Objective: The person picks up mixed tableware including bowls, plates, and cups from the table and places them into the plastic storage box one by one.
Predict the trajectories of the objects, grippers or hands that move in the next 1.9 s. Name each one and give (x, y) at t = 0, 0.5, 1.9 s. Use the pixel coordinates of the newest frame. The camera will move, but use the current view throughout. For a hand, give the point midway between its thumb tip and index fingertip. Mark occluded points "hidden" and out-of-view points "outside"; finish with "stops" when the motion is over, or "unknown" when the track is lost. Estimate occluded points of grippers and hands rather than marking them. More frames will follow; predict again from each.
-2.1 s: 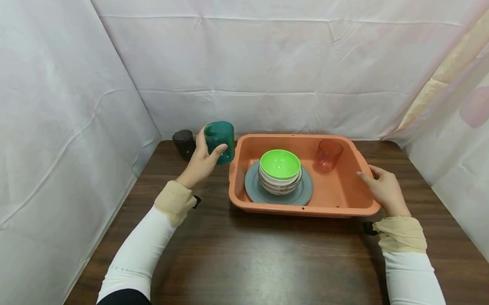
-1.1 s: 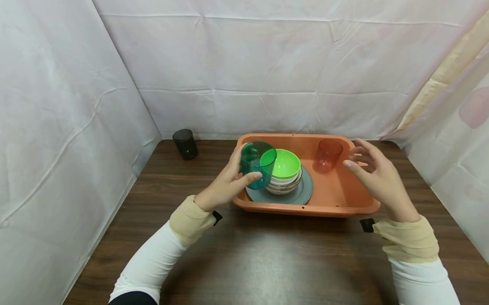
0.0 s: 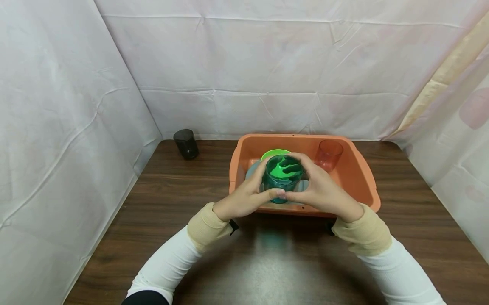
teal plastic cup: (282, 178) (294, 159) (329, 157)
left hand: (286, 171) (264, 160) (236, 169)
right hand: (283, 176) (296, 157) (334, 152)

